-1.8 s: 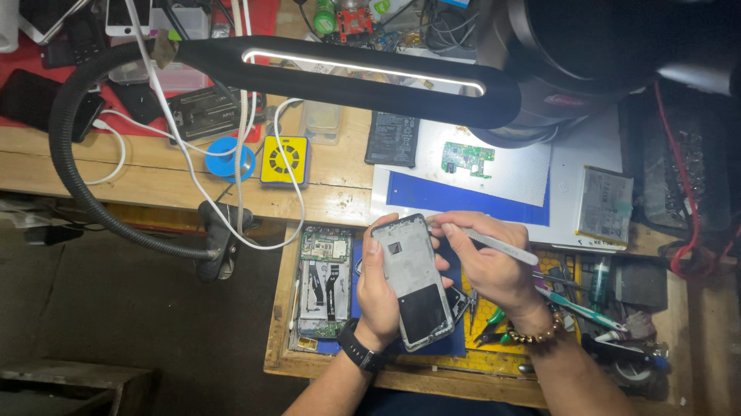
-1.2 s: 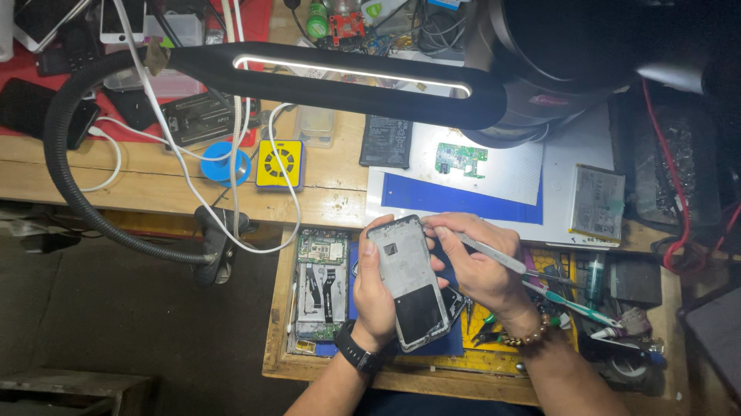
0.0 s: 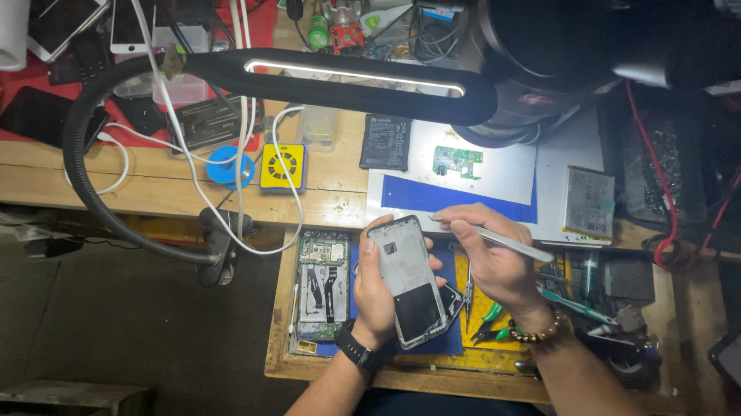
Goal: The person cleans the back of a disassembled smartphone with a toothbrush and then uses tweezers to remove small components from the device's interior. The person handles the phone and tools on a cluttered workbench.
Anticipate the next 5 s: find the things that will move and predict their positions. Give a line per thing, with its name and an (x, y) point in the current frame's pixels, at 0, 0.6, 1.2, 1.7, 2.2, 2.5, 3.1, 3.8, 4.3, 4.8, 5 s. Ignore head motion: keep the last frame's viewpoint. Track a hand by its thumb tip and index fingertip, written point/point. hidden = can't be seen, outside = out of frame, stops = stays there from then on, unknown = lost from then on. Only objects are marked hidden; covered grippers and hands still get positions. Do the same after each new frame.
gray smartphone frame: (408, 282) (396, 278) (391, 278) (406, 281) stops
metal tweezers: (496, 238) (399, 225) hidden hidden (522, 244) (479, 253) (464, 267) (476, 259) (467, 263) (455, 275) (459, 268)
left hand: (368, 241)/(393, 218) (357, 237)/(381, 213) (353, 240)/(378, 215) (368, 238)/(394, 215) (366, 239)/(394, 216) (365, 242)/(393, 218) (366, 243)/(391, 221) (368, 244)/(394, 218) (366, 244)/(393, 220) (365, 244)/(388, 220) (363, 243)/(387, 219)
right hand: (454, 222)/(446, 221) (404, 228)/(412, 215) (409, 220)/(413, 221) (456, 230)/(464, 232) (501, 244)/(477, 240) (448, 240)/(441, 225) (437, 242)/(432, 231) (446, 236)/(439, 227) (437, 243)/(431, 230) stops

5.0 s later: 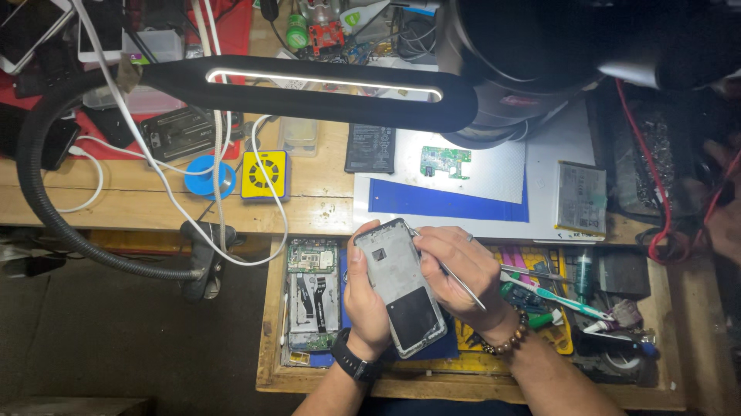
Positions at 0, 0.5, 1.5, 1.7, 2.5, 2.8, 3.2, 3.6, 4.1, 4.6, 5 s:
metal tweezers: (450, 273) (456, 267) (470, 207) (464, 230) (443, 260) (442, 258) (455, 264) (455, 266) (459, 270) (462, 268) (454, 275)
right hand: (425, 248)/(421, 238) (429, 241)/(423, 233) (435, 207)/(429, 207) (424, 226)/(415, 222) (411, 247)/(405, 235) (409, 245)/(403, 235) (425, 240)/(417, 230) (427, 243)/(422, 233) (427, 245)/(420, 237) (431, 243)/(424, 232) (429, 248)/(426, 240)

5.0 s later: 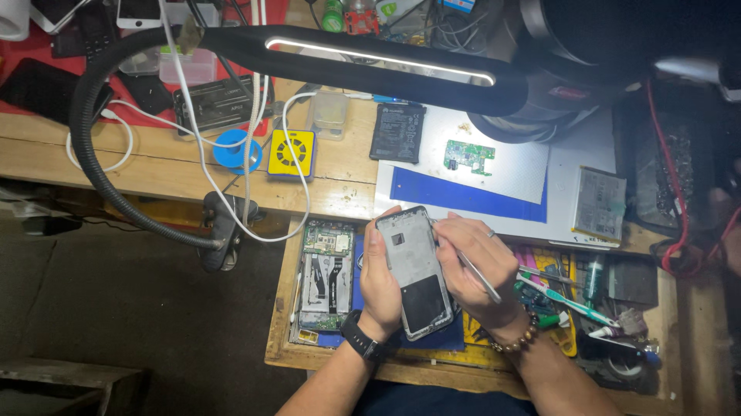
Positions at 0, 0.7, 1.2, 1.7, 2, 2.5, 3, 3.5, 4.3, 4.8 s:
metal tweezers: (469, 266) (486, 278) (476, 281) (475, 289) (479, 303) (483, 284) (482, 289) (473, 244) (445, 260) (442, 261)
right hand: (445, 238)/(443, 230) (456, 250)/(451, 243) (450, 253)/(446, 245) (448, 253)/(448, 245) (450, 268)/(453, 258) (454, 252)/(449, 246) (453, 254)/(450, 246) (440, 221)/(435, 214) (408, 238)/(400, 230) (410, 244)/(403, 232)

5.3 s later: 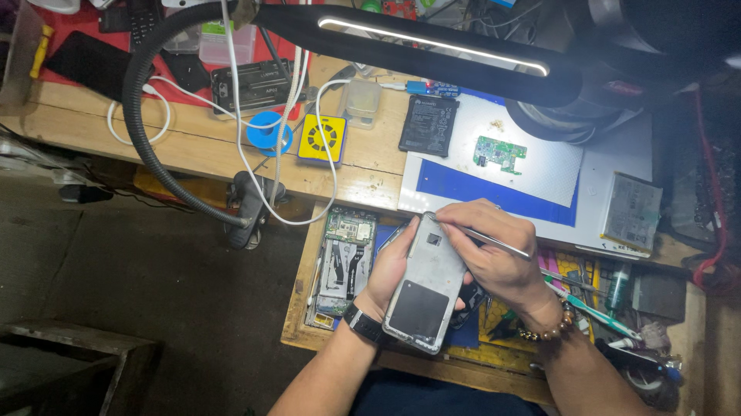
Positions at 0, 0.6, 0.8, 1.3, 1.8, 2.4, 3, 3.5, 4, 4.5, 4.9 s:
gray smartphone frame: (428, 282) (430, 282) (429, 282) (429, 281) (427, 278) (429, 277) (434, 275) (436, 265) stops
metal tweezers: (484, 238) (487, 238) (488, 238) (485, 241) (485, 241) (479, 260) (473, 284) (455, 336) (463, 334) (465, 341) (463, 342)
left hand: (412, 214)/(462, 230) (414, 214)/(462, 229) (413, 215)/(461, 229) (417, 215)/(461, 231) (414, 215)/(455, 225) (418, 213)/(459, 221) (420, 216)/(461, 222) (425, 210)/(470, 222) (427, 208)/(476, 225) stops
right hand: (446, 229)/(441, 216) (451, 224)/(445, 214) (452, 224)/(445, 214) (447, 230)/(441, 219) (443, 227)/(440, 217) (442, 247)/(434, 240) (433, 278)/(426, 273) (416, 322)/(408, 315) (424, 330)/(415, 327) (427, 335)/(418, 326) (420, 338)/(411, 329)

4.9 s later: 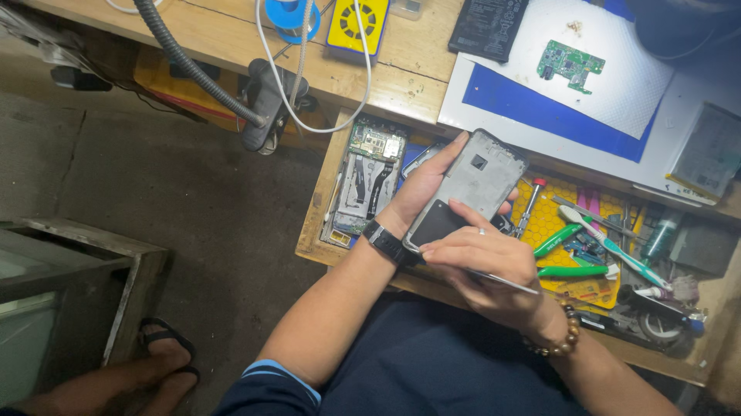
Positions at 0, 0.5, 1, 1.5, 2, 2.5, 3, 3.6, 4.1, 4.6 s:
metal tweezers: (484, 274) (495, 275) (495, 268) (484, 256) (480, 261) (479, 265) (479, 263) (478, 270) (485, 296) (487, 297)
right hand: (438, 266)/(430, 257) (446, 264)/(441, 255) (444, 259)/(438, 252) (435, 245)/(430, 238) (429, 253)/(427, 246) (433, 255)/(429, 248) (432, 252)/(430, 246) (430, 258)/(425, 254) (434, 261)/(425, 264) (434, 264)/(427, 265)

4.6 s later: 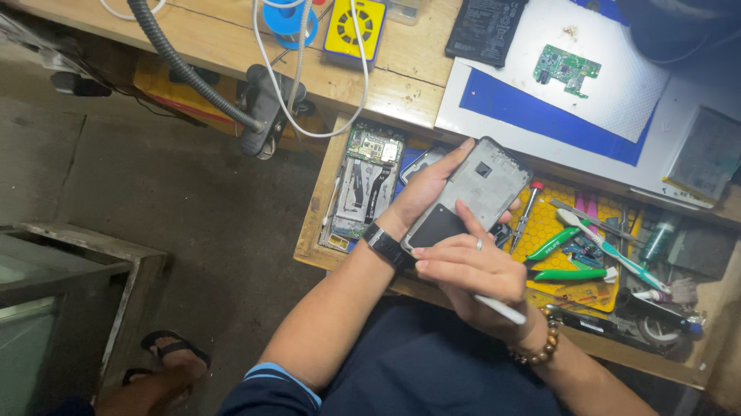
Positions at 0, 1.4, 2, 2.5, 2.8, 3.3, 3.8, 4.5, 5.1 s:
gray smartphone frame: (465, 202) (462, 187) (463, 186) (462, 185) (460, 185) (451, 178) (449, 175) (444, 175) (454, 181)
metal tweezers: (486, 300) (535, 267) (498, 248) (504, 239) (518, 235) (496, 240) (499, 238) (501, 247) (549, 217)
left hand: (466, 140)/(513, 166) (435, 122)/(497, 141) (440, 124)/(493, 141) (435, 122)/(493, 140) (434, 122)/(492, 142) (400, 119)/(479, 120) (392, 120)/(476, 115) (387, 119)/(463, 114) (354, 144)/(420, 115)
right hand: (433, 267)/(426, 268) (482, 262)/(477, 254) (454, 252)/(454, 246) (457, 245)/(453, 242) (473, 239)/(466, 238) (472, 270)/(456, 251) (460, 261)/(449, 250) (457, 257)/(444, 246) (511, 229)/(499, 231)

